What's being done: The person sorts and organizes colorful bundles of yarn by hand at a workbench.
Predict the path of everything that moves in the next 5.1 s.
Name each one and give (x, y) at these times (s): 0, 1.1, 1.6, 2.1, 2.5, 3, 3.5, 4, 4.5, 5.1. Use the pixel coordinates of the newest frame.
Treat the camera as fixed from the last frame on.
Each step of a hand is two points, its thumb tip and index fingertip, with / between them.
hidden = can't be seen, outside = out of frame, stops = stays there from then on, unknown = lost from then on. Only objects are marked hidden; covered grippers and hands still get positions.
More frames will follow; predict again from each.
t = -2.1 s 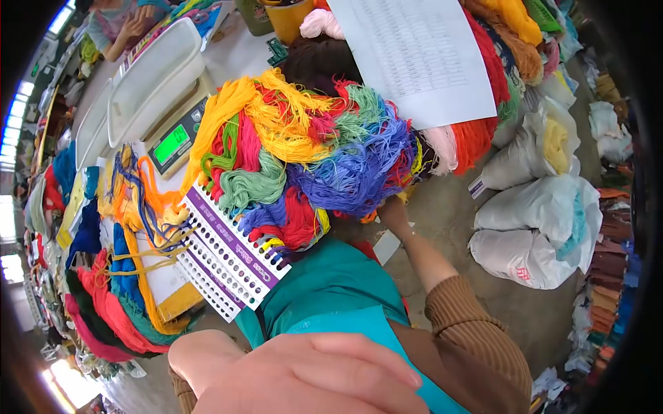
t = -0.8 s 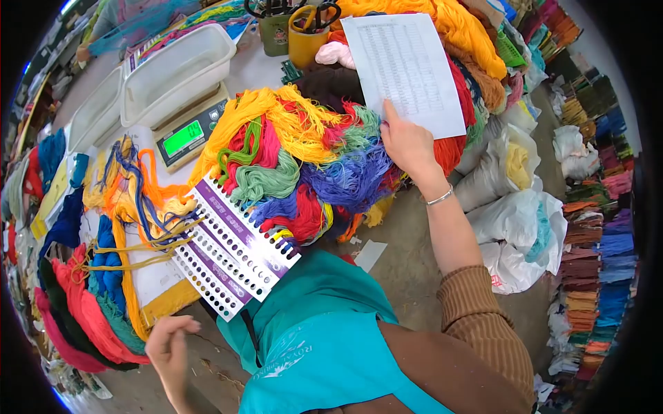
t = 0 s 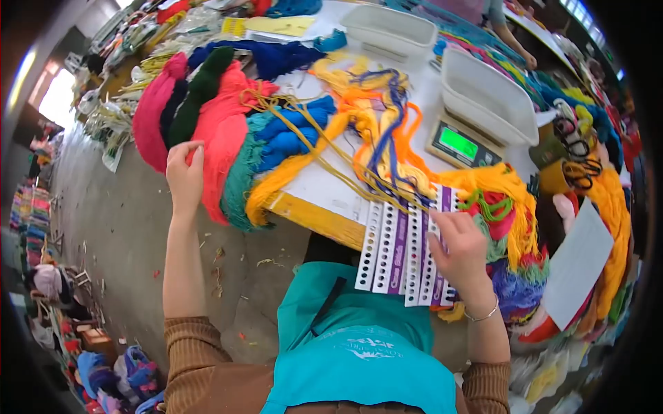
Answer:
dark green yarn skein: (199, 93) (213, 264) (261, 272) (264, 317) (260, 296) (271, 280) (253, 283) (192, 271) (189, 268) (170, 309)
left hand: (198, 147)/(198, 144) (198, 270)/(195, 253) (250, 281)/(247, 260) (248, 290)/(249, 282) (200, 292)/(218, 267) (256, 295)/(258, 267) (226, 284)/(235, 269) (146, 253)/(157, 249) (199, 306)/(201, 272) (135, 375)/(169, 372)
right hand: (436, 235)/(436, 214) (254, 292)/(230, 266) (275, 292)/(254, 278) (272, 311)/(268, 296) (274, 270)/(275, 259) (271, 306)/(280, 253) (284, 292)/(276, 257) (294, 271)/(283, 221) (199, 267)/(199, 257) (260, 245)/(253, 216)

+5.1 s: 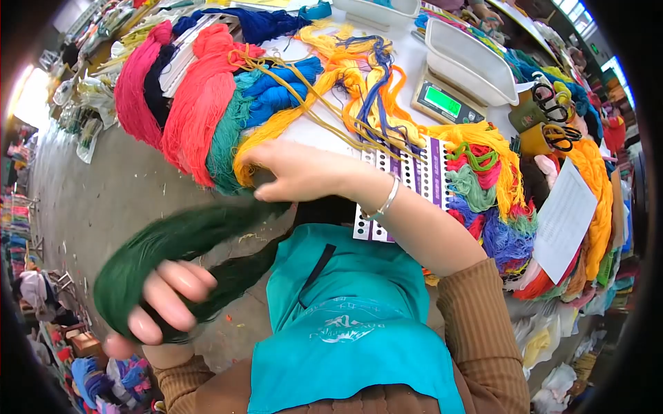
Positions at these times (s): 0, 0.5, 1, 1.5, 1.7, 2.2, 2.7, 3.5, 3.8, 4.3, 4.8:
dark green yarn skein: (161, 254) (207, 255) (213, 212) (292, 196) (311, 193) (312, 193) (310, 187) stops
left hand: (118, 348)/(161, 332) (122, 230)/(164, 181) (230, 203)/(217, 163) (263, 162)/(307, 148) (295, 160)/(334, 148) (322, 179)/(342, 162) (343, 188)/(338, 159) (347, 187)/(339, 157) (345, 188)/(340, 159) (345, 190)/(341, 158) (339, 191)/(339, 159)
right hand: (259, 186)/(248, 158) (454, 121)/(464, 107) (460, 132)/(471, 119) (458, 126)/(464, 117) (387, 157)/(384, 154) (365, 176)/(361, 178) (364, 186)/(358, 188) (364, 184)/(359, 187) stops

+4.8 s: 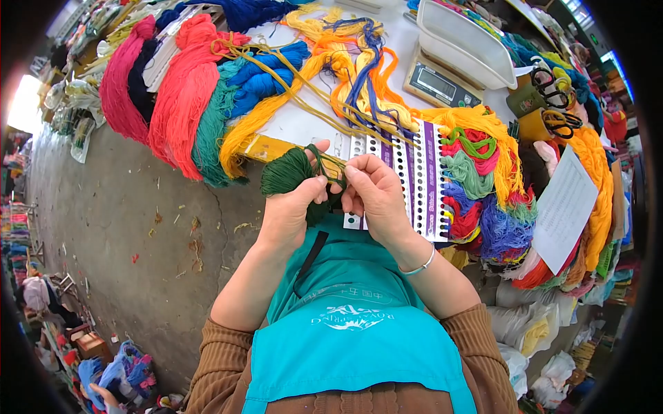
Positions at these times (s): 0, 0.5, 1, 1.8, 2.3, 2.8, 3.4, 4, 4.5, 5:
dark green yarn skein: (292, 176) (294, 176) (296, 177) (299, 180) (301, 179) (303, 188) (305, 187) (306, 187) (293, 178) (292, 178)
left hand: (324, 181)/(324, 146) (318, 184)/(328, 151) (324, 180)/(332, 156) (315, 164)/(336, 155) (316, 164)/(339, 158) (302, 159)/(333, 158) (310, 165)/(339, 155) (313, 170)/(340, 160) (325, 177)/(329, 156) (320, 176)/(328, 156)
right hand: (351, 167)/(347, 171) (352, 163)/(348, 165) (341, 186)/(344, 187) (341, 182)/(344, 184) (334, 178)/(331, 178) (362, 167)/(361, 166) (338, 171)/(331, 164) (342, 175)/(334, 163) (339, 179)/(343, 177) (344, 173)/(345, 173)

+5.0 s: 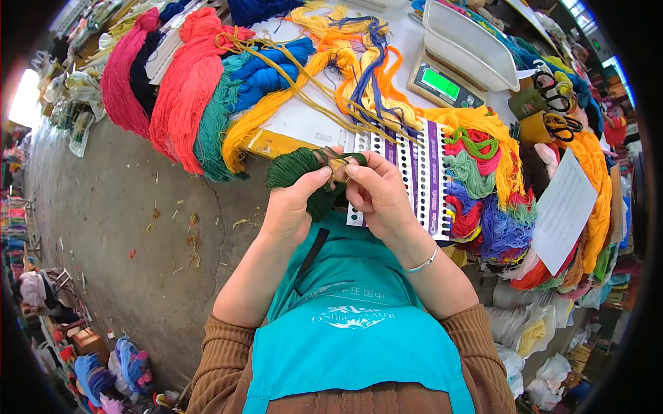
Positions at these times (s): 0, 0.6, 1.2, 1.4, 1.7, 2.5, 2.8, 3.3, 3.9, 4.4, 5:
dark green yarn skein: (298, 173) (297, 172) (263, 197) (225, 202) (184, 233) (311, 156) (307, 152) (313, 146) (318, 139) (301, 138) (310, 132)
thin bunch of dark green strands: hidden hidden (335, 170) (421, 131) (528, 143) (462, 158) (461, 152) (462, 149) (466, 150) (463, 154) (468, 149)
white and purple thread organizer card: (384, 147) (384, 147) (384, 147) (384, 147) (384, 147) (384, 147) (384, 147) (376, 166) (380, 165) (381, 169) (384, 169)
left hand: (326, 171)/(335, 151) (325, 168)/(330, 147) (213, 165)/(209, 184) (133, 194)/(134, 203) (105, 234)/(107, 233) (350, 154)/(349, 156) (348, 137)/(352, 141) (355, 139)/(360, 138) (357, 138)/(359, 147) (340, 129)/(341, 140) (350, 126)/(359, 142)
right hand: (351, 168)/(351, 169) (336, 175)/(338, 171) (395, 142)/(390, 146) (513, 78)/(517, 98) (606, 111)/(604, 108) (361, 167)/(348, 135) (367, 137)/(366, 133) (371, 137)/(373, 135) (370, 138)/(372, 134) (366, 138)/(369, 133) (361, 140)/(365, 133)

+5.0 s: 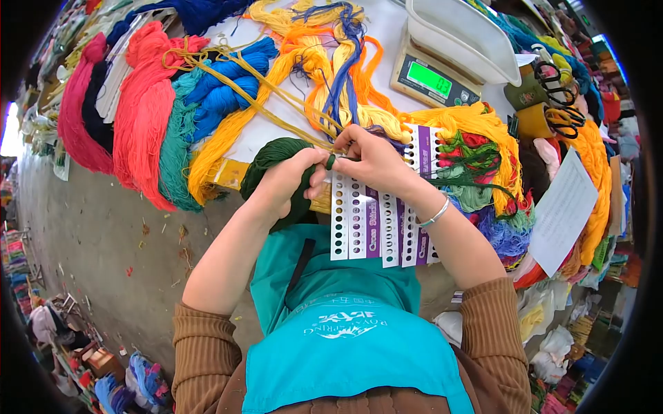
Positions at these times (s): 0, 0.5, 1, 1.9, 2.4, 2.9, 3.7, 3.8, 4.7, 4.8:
dark green yarn skein: (276, 166) (289, 168) (288, 168) (296, 168) (215, 204) (249, 168) (200, 171) (192, 171) (140, 172) (140, 205)
thin bunch of dark green strands: (464, 171) (467, 169) (469, 170) (465, 173) (242, 157) (310, 165) (279, 169) (279, 169) (240, 98) (238, 98)
left hand: (322, 152)/(334, 170) (342, 164)/(349, 162) (341, 164)/(348, 142) (341, 169)/(343, 155) (143, 158)/(146, 154) (286, 170)/(281, 159) (232, 166)/(235, 159) (223, 167)/(226, 160) (71, 107)/(100, 70) (66, 160)/(107, 107)
right hand: (337, 164)/(342, 153) (342, 148)/(340, 144) (342, 157)/(339, 144) (334, 153)/(337, 144) (330, 152)/(337, 148) (339, 165)/(340, 157) (334, 171)/(338, 158) stops

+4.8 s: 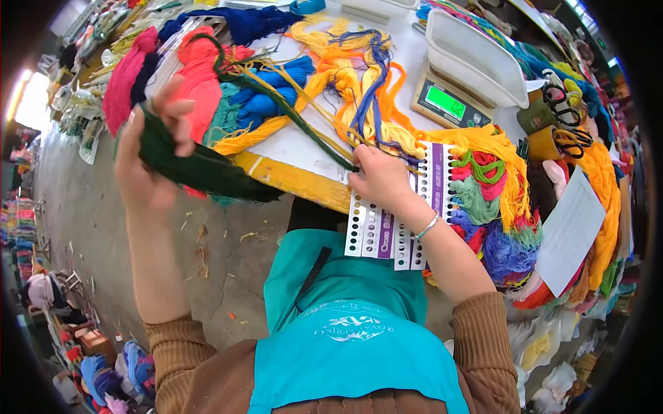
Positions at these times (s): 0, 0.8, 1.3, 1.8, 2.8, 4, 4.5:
dark green yarn skein: (192, 166) (278, 222) (291, 213) (281, 210) (288, 212) (290, 207) (297, 205)
thin bunch of dark green strands: (280, 103) (284, 119) stops
white and purple thread organizer card: (378, 214) (383, 185) stops
left hand: (137, 111)/(179, 82) (289, 207)/(331, 182) (311, 205)/(337, 181) (302, 196)/(331, 193) (303, 193)/(331, 178) (303, 189)/(331, 178) (315, 189)/(337, 178)
right hand: (354, 175)/(360, 163) (341, 202)/(337, 204) (346, 201)/(345, 203) (349, 206)/(352, 207) (342, 203)/(346, 202) (344, 198)/(343, 199) (335, 207)/(335, 205)

